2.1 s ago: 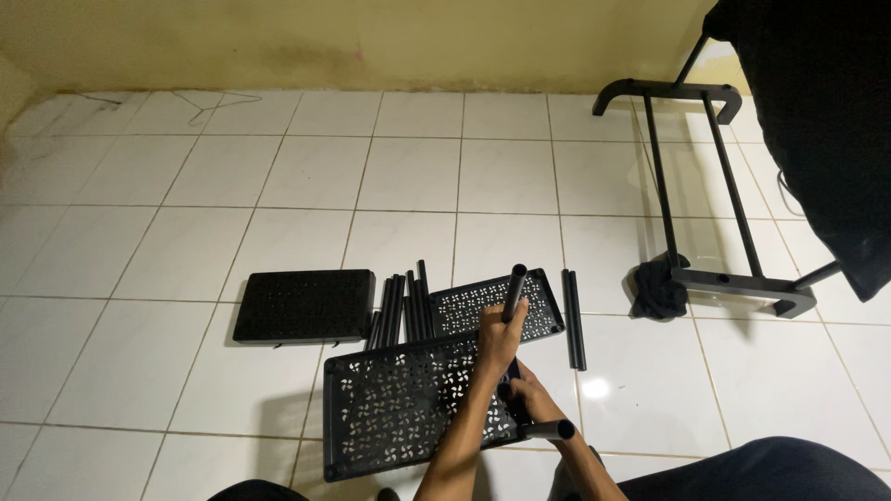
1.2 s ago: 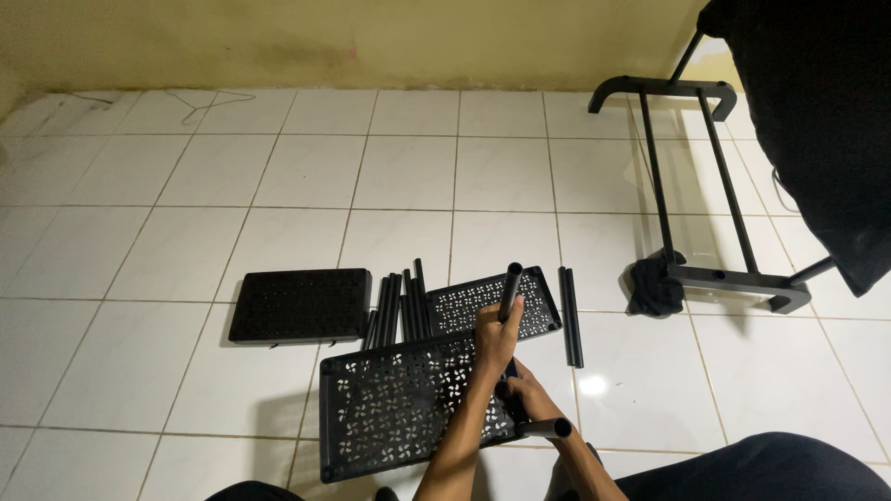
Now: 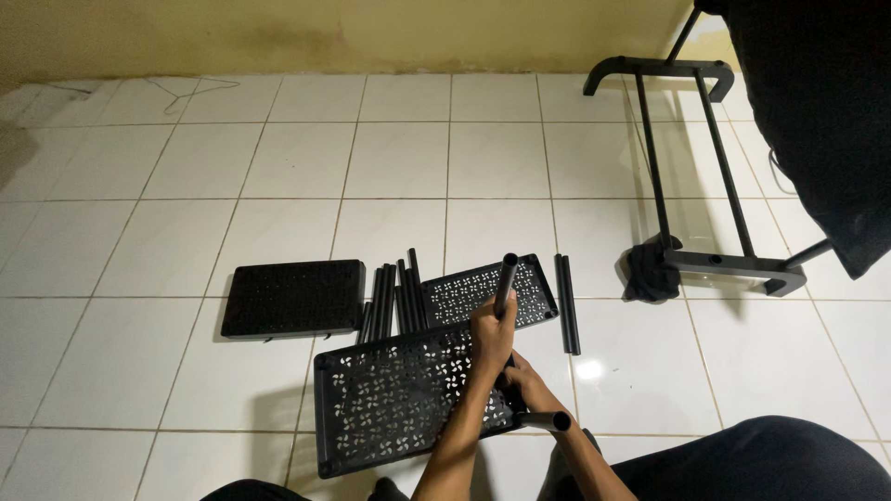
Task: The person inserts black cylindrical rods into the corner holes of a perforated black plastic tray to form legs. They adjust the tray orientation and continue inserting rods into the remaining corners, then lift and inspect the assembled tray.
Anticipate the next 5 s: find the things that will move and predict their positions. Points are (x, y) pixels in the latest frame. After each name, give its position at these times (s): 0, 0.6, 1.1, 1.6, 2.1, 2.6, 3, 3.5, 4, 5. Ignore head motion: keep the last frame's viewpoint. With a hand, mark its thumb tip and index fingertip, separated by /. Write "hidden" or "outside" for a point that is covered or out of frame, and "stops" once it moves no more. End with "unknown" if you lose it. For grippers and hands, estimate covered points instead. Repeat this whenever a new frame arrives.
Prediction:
black cylindrical rod: (501, 298) (503, 296) (500, 299) (511, 293) (509, 296) (508, 298) (509, 295) (510, 294) (510, 296) (505, 279)
left hand: (514, 294)/(512, 321) (516, 294)/(515, 319) (513, 289)/(506, 324) (527, 296)/(522, 314) (521, 289)/(515, 322) (523, 289)/(515, 324) (522, 287)/(516, 321) (530, 292)/(513, 322) (523, 304)/(514, 326) (405, 351)/(367, 326)
right hand: (507, 373)/(493, 352) (505, 373)/(491, 359) (503, 379)/(490, 366) (507, 367)/(496, 359) (507, 379)/(494, 367) (506, 379)/(492, 365) (507, 378)/(494, 368) (508, 377)/(494, 364) (508, 373)/(493, 358) (489, 327)/(495, 297)

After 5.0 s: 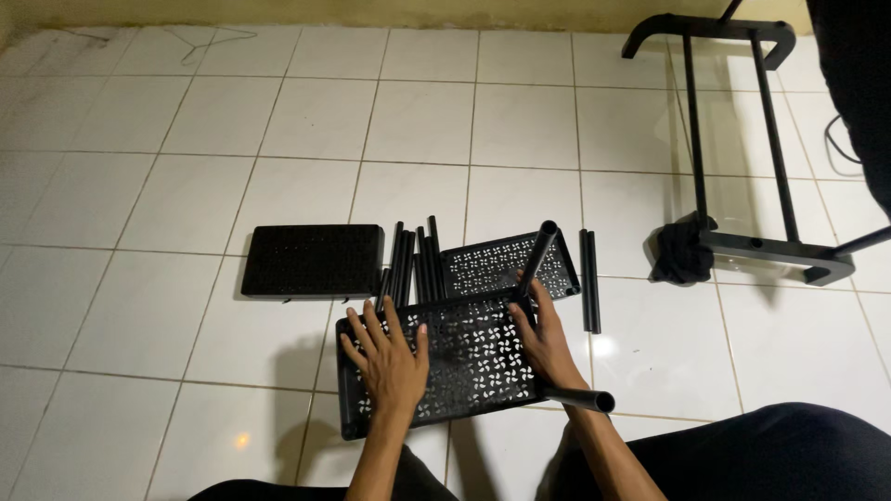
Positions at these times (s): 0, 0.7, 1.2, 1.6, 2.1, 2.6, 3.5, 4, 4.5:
black perforated plastic tray: (440, 363) (443, 364) (444, 363) (443, 363) (440, 366) (452, 347) (484, 359) (475, 325) (470, 326)
black cylindrical rod: (535, 259) (538, 264) (538, 264) (538, 264) (538, 264) (514, 219) (466, 211) (424, 182) (410, 185)
left hand: (422, 327)/(383, 300) (426, 328)/(388, 302) (425, 327)/(388, 299) (424, 327)/(387, 302) (407, 324)/(377, 303) (384, 316)/(377, 315) (425, 354)/(423, 364) (421, 337)/(425, 352) (429, 333)/(411, 326)
right hand: (511, 307)/(519, 276) (524, 311)/(518, 281) (525, 307)/(518, 284) (525, 308)/(517, 282) (531, 316)/(530, 291) (543, 315)/(531, 306) (569, 291)/(563, 278) (533, 303)/(530, 290) (589, 301)/(604, 303)

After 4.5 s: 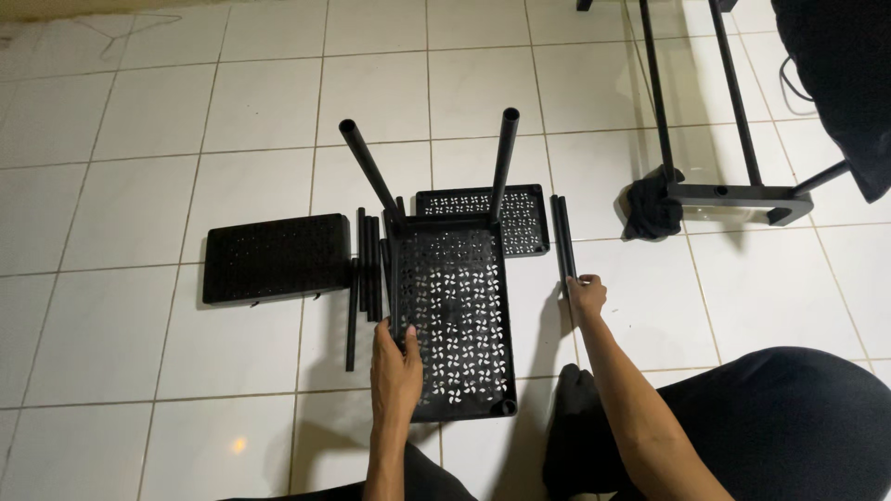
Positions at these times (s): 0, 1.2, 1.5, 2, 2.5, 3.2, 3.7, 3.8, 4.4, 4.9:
black perforated plastic tray: (451, 315) (450, 320) (450, 320) (450, 320) (465, 309) (463, 294) (456, 296) stops
black cylindrical rod: (372, 174) (372, 181) (372, 181) (372, 181) (386, 175) (384, 156) (374, 160) (371, 158) (360, 171) (363, 180)
black cylindrical rod: (562, 256) (614, 253) (568, 343) (586, 354) (538, 331) (549, 339) (619, 357) (629, 356) (593, 378) (593, 411)
left hand: (410, 326)/(391, 320) (458, 344)/(437, 313) (530, 393)/(528, 347) (424, 346)/(365, 331) (413, 346)/(423, 354) (411, 327)/(416, 334) (420, 334)/(398, 328) (418, 339)/(408, 345) (460, 360)/(436, 336) (510, 408)/(516, 376)
right hand: (569, 271)/(583, 271) (685, 212)/(685, 222) (637, 291)/(622, 304) (601, 286)/(591, 303) (518, 340)/(524, 332) (528, 330)/(527, 320) (667, 308)/(641, 319) (691, 307)/(661, 319) (641, 352)/(618, 362) (559, 396)/(587, 419)

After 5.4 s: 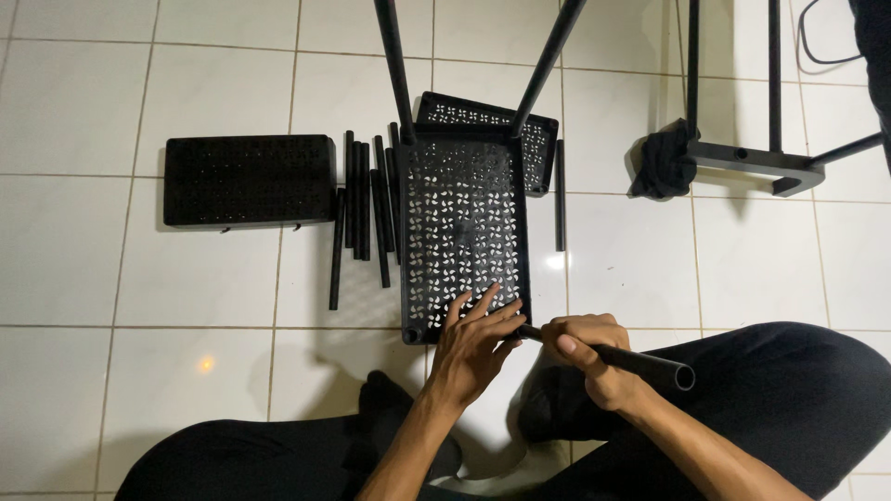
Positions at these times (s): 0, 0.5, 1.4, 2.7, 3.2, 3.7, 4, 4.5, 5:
black cylindrical rod: (607, 355) (596, 361) (584, 348) (579, 335) (586, 350) (584, 355) (585, 338) (575, 337) (572, 343)
right hand: (564, 336)/(586, 364) (553, 347)/(574, 369) (559, 349)/(569, 360) (534, 329)/(554, 348) (666, 373)/(621, 379) (634, 379)/(615, 376) (649, 347)/(606, 354) (561, 359)/(555, 331) (557, 355)/(567, 356)

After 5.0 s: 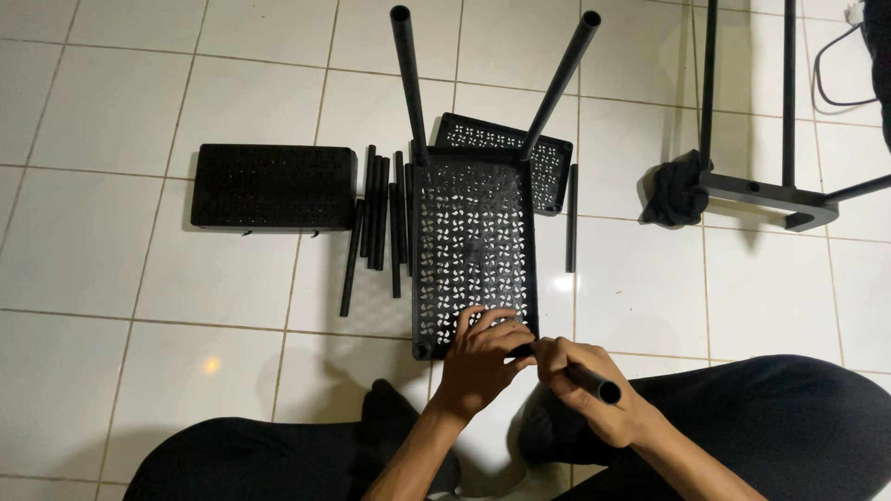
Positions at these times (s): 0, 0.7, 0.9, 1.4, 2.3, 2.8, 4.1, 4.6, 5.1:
black cylindrical rod: (411, 84) (411, 84) (411, 84) (411, 84) (411, 84) (411, 84) (411, 84) (404, 97) (390, 112)
black cylindrical rod: (574, 372) (576, 369) (579, 373) (585, 384) (584, 363) (586, 374) (581, 352) (578, 340) (638, 295)
left hand: (537, 365)/(531, 343) (537, 363)/(527, 341) (541, 365)/(530, 342) (544, 363)/(534, 344) (541, 360)/(533, 338) (543, 359)/(535, 341) (544, 359)/(539, 336) (429, 289)/(424, 295) (470, 304)/(459, 310)
right hand: (558, 383)/(568, 385) (600, 411)/(574, 394) (641, 402)/(598, 401) (658, 425)/(612, 412) (651, 381)/(598, 385) (637, 402)/(616, 411) (544, 342)/(564, 362) (524, 340)/(535, 302) (561, 309)/(566, 276)

